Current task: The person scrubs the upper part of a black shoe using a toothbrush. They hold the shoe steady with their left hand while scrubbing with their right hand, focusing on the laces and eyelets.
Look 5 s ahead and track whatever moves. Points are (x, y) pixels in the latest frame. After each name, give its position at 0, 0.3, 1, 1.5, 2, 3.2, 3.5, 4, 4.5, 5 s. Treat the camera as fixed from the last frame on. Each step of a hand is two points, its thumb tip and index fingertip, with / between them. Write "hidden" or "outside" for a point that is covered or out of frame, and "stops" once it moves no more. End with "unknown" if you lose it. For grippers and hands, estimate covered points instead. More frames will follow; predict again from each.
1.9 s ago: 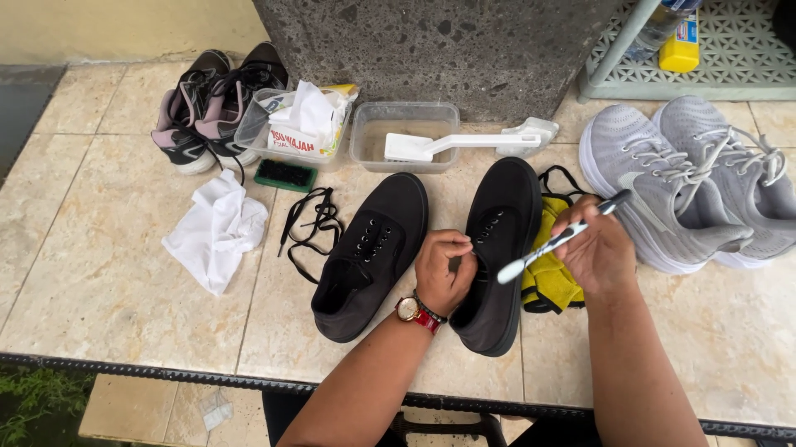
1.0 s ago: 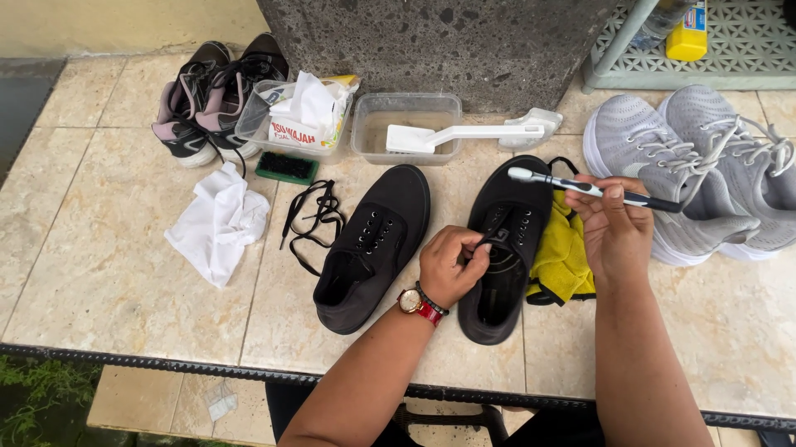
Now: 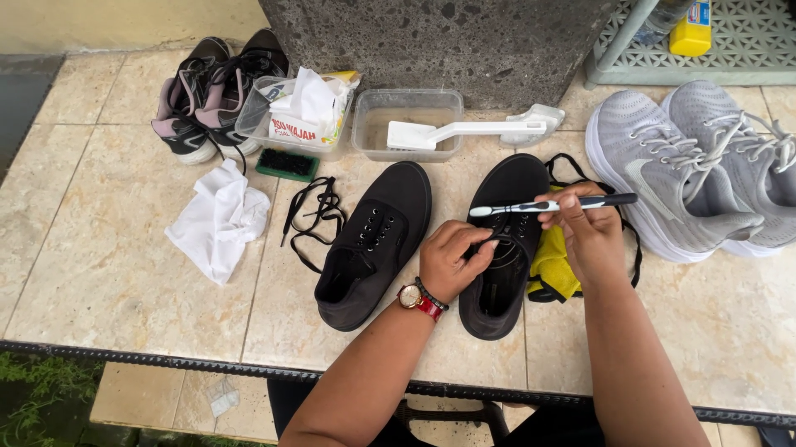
white and black toothbrush: (553, 205) (542, 213) (526, 222) (567, 204) (602, 184) (589, 197) (590, 185) (582, 187) (559, 204) (574, 206)
black canvas shoe: (502, 245) (501, 246) (500, 247) (513, 237) (501, 232) (506, 246) (503, 244) (502, 244) (499, 242) (491, 233)
left hand: (491, 239)/(491, 232) (488, 236)/(483, 228) (496, 240)/(498, 229) (476, 228)/(467, 193) (477, 241)/(471, 195) (482, 255)/(484, 211) (478, 253)/(482, 205) (490, 250)/(483, 199) (482, 248)/(480, 197) (480, 239)/(459, 189)
right hand: (567, 194)/(560, 198) (536, 221)/(540, 218) (506, 241)/(499, 225) (553, 214)/(555, 204) (617, 187)/(618, 179) (635, 177)/(613, 176) (631, 178)/(617, 179) (605, 179)/(608, 186) (582, 187)/(586, 197) (603, 185)/(597, 187)

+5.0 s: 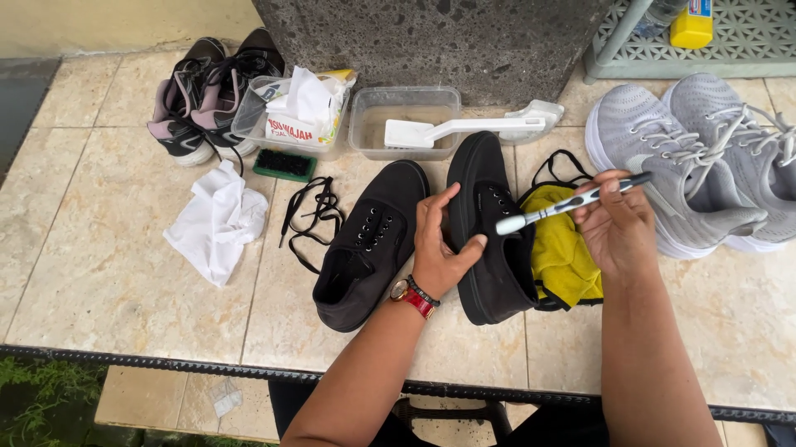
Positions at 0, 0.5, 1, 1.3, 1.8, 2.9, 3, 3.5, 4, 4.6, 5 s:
white and black toothbrush: (575, 202) (569, 199) (572, 203) (573, 198) (567, 194) (568, 193) (570, 201) (576, 201) (571, 185) (577, 198) (582, 199)
left hand: (480, 238)/(457, 187) (493, 250)/(472, 190) (494, 254)/(471, 184) (495, 243)/(479, 191) (509, 244)/(495, 184) (500, 239)/(486, 168) (500, 242)/(485, 169) (495, 242)/(485, 173) (506, 243)/(485, 169) stops

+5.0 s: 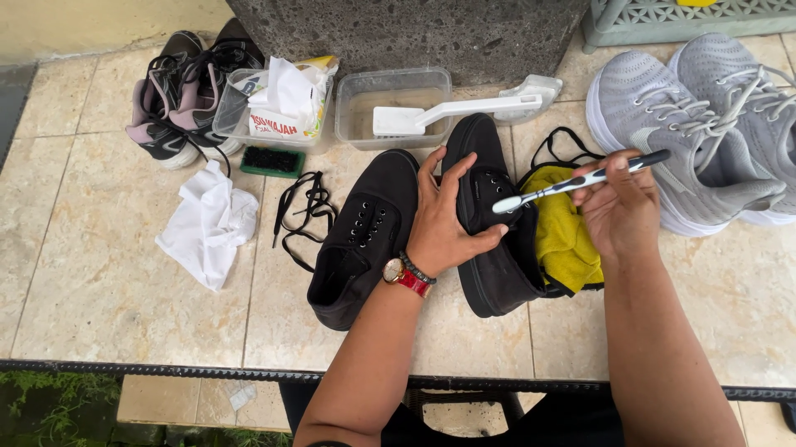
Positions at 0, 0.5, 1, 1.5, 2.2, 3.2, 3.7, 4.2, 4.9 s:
white and black toothbrush: (581, 181) (573, 165) (564, 180) (565, 172) (577, 176) (597, 164) (543, 188) (542, 188) (558, 187)
left hand: (502, 231)/(475, 159) (464, 194)/(457, 152) (457, 190)/(456, 149) (460, 190)/(463, 152) (457, 191)/(463, 158) (512, 248)/(470, 212) (491, 231)/(478, 230) (483, 206)/(483, 177) (506, 220)/(469, 152)
right hand: (611, 158)/(611, 164) (609, 159)/(596, 156) (592, 166)/(589, 165) (593, 169)/(578, 160) (605, 160)/(608, 170) (623, 154)/(632, 157) (520, 211)/(522, 187) (513, 217)/(515, 201) (536, 217)/(535, 194)

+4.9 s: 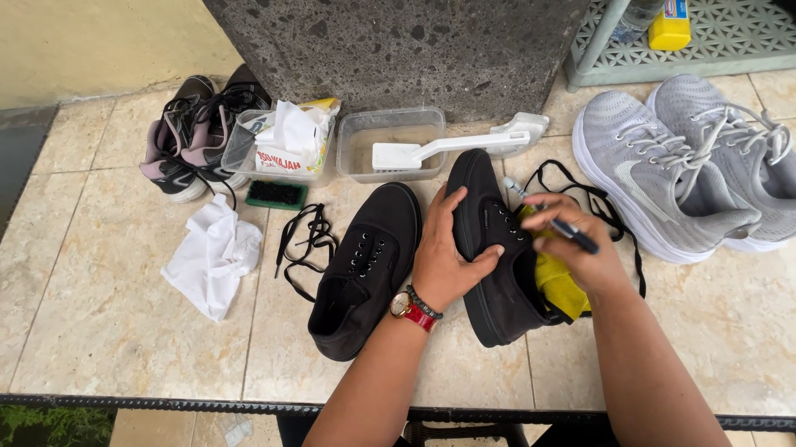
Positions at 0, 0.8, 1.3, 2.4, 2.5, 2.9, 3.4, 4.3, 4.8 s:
white and black toothbrush: (550, 217) (596, 202) (579, 197) (569, 192) (552, 207) (556, 205) (598, 183) (566, 203) (568, 201)
black canvas shoe: (494, 248) (493, 248) (501, 253) (509, 270) (509, 270) (503, 272) (494, 275) stops
left hand: (500, 249)/(463, 185) (499, 249)/(456, 189) (504, 258)/(474, 192) (511, 280)/(495, 202) (511, 280)/(496, 201) (503, 270)/(495, 202) (482, 261)/(485, 200) (481, 266)/(488, 204) (476, 266)/(487, 205)
right hand: (530, 246)/(528, 224) (619, 193)/(589, 195) (606, 192)/(614, 177) (600, 176)/(597, 168) (575, 184)/(574, 176) (583, 185)/(581, 177) (619, 178)/(633, 171) (600, 190)/(606, 178) (597, 190)/(603, 182)

